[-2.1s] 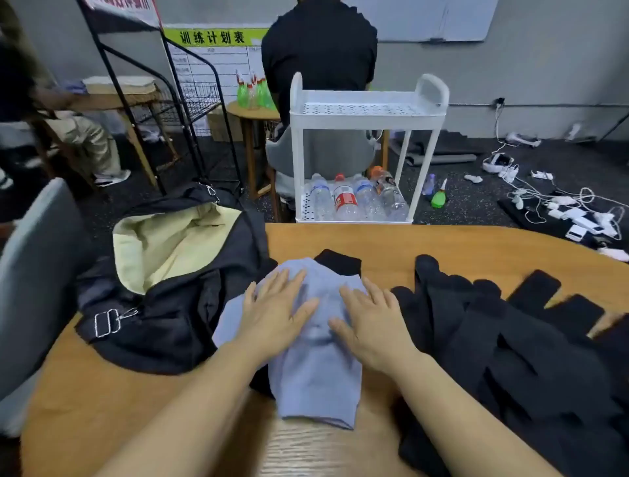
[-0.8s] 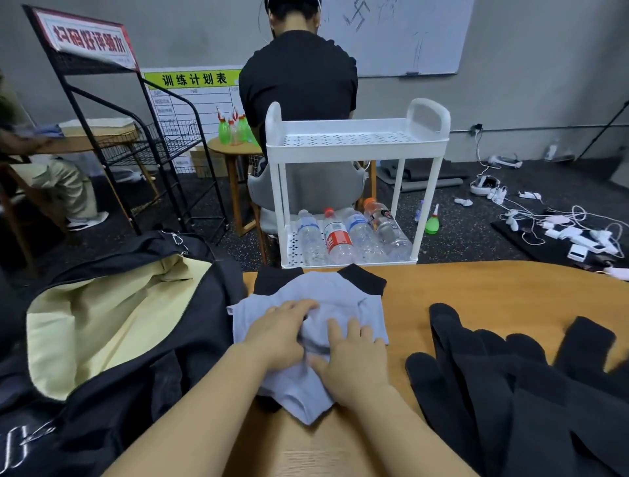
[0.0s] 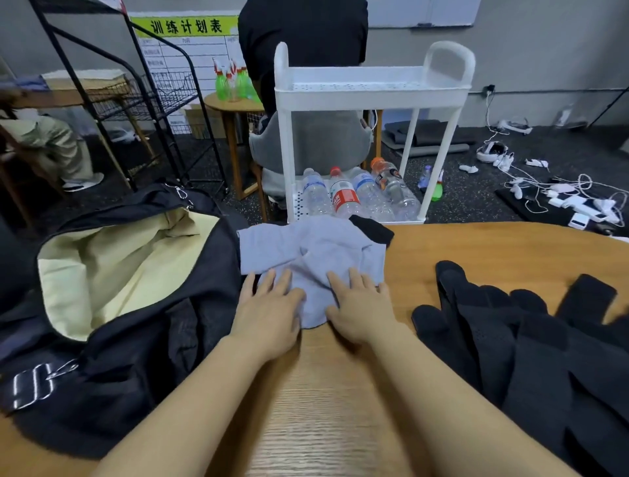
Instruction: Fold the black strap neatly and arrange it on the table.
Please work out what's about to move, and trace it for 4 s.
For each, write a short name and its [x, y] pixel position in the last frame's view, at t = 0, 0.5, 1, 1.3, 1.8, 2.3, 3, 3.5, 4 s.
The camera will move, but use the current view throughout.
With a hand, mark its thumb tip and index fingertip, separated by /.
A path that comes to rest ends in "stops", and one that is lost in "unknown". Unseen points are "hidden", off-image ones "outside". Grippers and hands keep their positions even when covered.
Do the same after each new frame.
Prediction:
left hand: [298, 307]/[304, 288] [258, 312]/[285, 285] [283, 398]/[318, 348] [376, 445]/[376, 394] outside/[491, 429] outside outside outside outside
right hand: [330, 302]/[330, 269] [333, 299]/[332, 268] [358, 408]/[350, 347] [600, 476]/[579, 410] outside/[548, 413] [510, 464]/[511, 426] outside/[351, 449] [373, 422]/[356, 379] outside

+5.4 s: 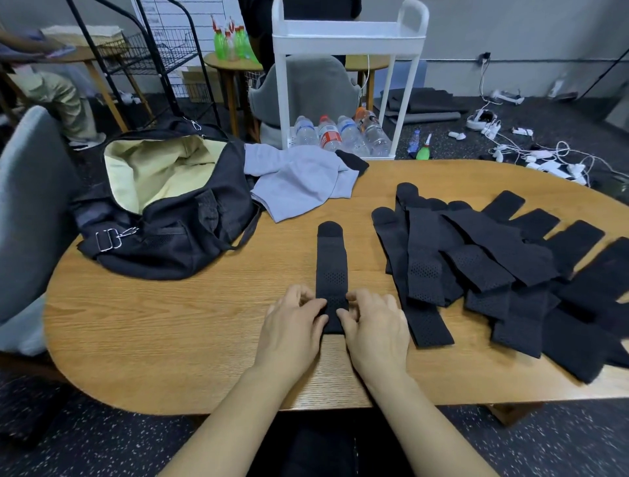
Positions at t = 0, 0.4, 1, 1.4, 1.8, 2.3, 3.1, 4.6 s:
left hand: [323, 316]/[325, 303] [333, 331]/[330, 295] [314, 312]/[316, 298] [314, 295]/[311, 294] [319, 295]/[315, 276] [321, 327]/[323, 297] [314, 298]/[315, 299] [307, 305]/[313, 288]
right hand: [338, 311]/[347, 299] [350, 327]/[342, 308] [339, 317]/[342, 308] [336, 313]/[345, 293] [341, 315]/[343, 304] [335, 334]/[337, 311] [334, 305]/[338, 304] [336, 306]/[330, 289]

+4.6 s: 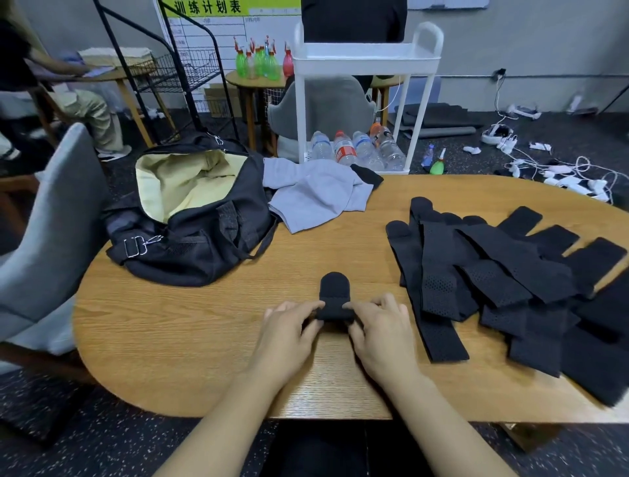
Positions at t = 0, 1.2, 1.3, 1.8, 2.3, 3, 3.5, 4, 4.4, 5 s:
black strap with rounded tip: [335, 300] [334, 295] [333, 295] [271, 308] [199, 309] [174, 306] stops
black strap with rounded tip: [417, 291] [417, 291] [417, 291] [417, 291] [417, 291] [417, 291] [417, 291] [405, 295] [372, 303] [346, 310]
left hand: [321, 315]/[327, 299] [324, 295]/[329, 274] [322, 298]/[328, 275] [251, 317]/[265, 296] [171, 324]/[184, 309] [221, 298]/[231, 287] [421, 322]/[415, 300] [410, 344]/[406, 331] [376, 358]/[375, 343] [341, 369]/[343, 352]
right hand: [350, 317]/[344, 300] [345, 303]/[345, 290] [341, 302]/[344, 291] [274, 318]/[285, 310] [200, 328]/[207, 315] [248, 293]/[252, 292] [449, 299]/[446, 281] [443, 301]/[437, 288] [441, 299]/[434, 289] [357, 328]/[342, 312]

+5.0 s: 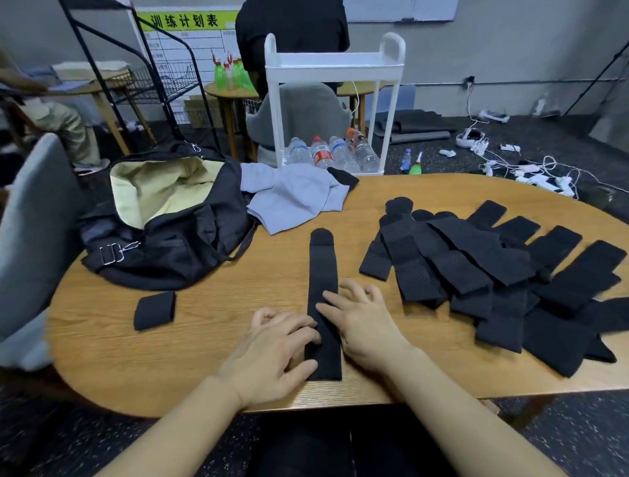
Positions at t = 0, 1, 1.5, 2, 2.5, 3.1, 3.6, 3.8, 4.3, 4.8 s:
black strap with rounded tip: [324, 305] [324, 302] [323, 288] [323, 287] [325, 287] [325, 293] [323, 286] [325, 286] [323, 295] [322, 294]
left hand: [318, 359]/[320, 344] [326, 383]/[324, 334] [320, 324]/[312, 302] [320, 323]/[317, 298] [324, 330]/[321, 299] [318, 328]/[320, 307] [314, 302]/[306, 280] [315, 301]/[315, 280] [322, 331]/[319, 300] [308, 312]/[314, 306]
right hand: [334, 320]/[320, 306] [364, 307]/[335, 281] [333, 326]/[334, 302] [331, 320]/[336, 292] [336, 323]/[331, 310] [340, 324]/[335, 311] [338, 304]/[344, 297] [335, 306]/[342, 296] [336, 325]/[335, 319] [333, 314]/[332, 311]

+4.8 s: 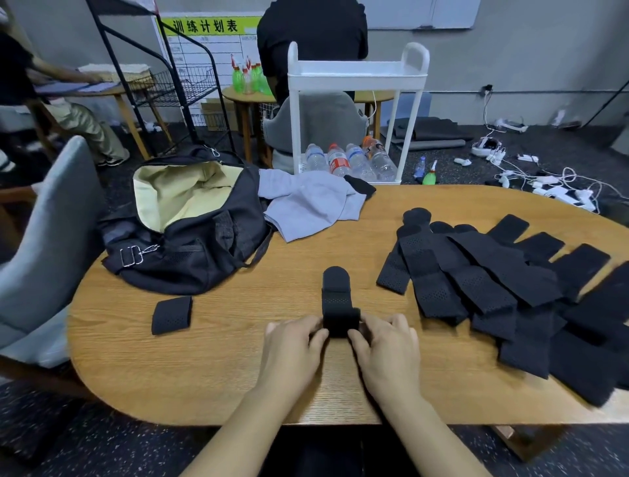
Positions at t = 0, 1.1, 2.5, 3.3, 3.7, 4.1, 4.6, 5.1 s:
black strap with rounded tip: [338, 305] [334, 313] [328, 312] [231, 312] [204, 306] [206, 308] [198, 306] [198, 306]
left hand: [325, 324]/[331, 318] [330, 341]/[332, 300] [323, 329]/[328, 310] [220, 339]/[227, 322] [187, 335]/[194, 315] [205, 337]/[215, 309] [350, 308]/[366, 288] [406, 262]/[416, 247]
right hand: [351, 327]/[350, 324] [349, 347]/[345, 320] [339, 326]/[335, 312] [244, 336]/[241, 324] [218, 330]/[214, 325] [244, 326]/[235, 298] [419, 301]/[416, 277] [429, 283]/[434, 267]

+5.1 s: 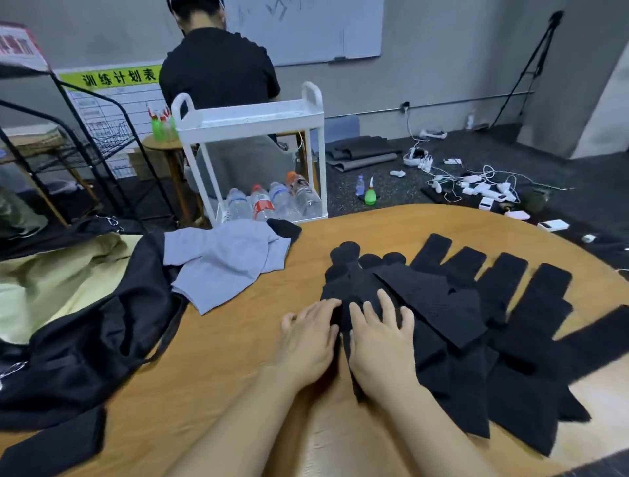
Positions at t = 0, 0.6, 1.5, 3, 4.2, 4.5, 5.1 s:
black strap with rounded tip: [352, 315] [294, 389] [257, 423] [251, 397] [253, 402] [249, 419] [243, 384]
left hand: [330, 317]/[339, 297] [272, 365]/[283, 340] outside/[260, 468] [252, 463]/[247, 411] [260, 472]/[258, 415] outside/[261, 438] [240, 426]/[240, 397]
right hand: [359, 336]/[362, 314] [333, 367]/[329, 355] [281, 473]/[267, 444] [271, 451]/[270, 408] [261, 476]/[271, 436] outside/[275, 455] [265, 402]/[266, 402]

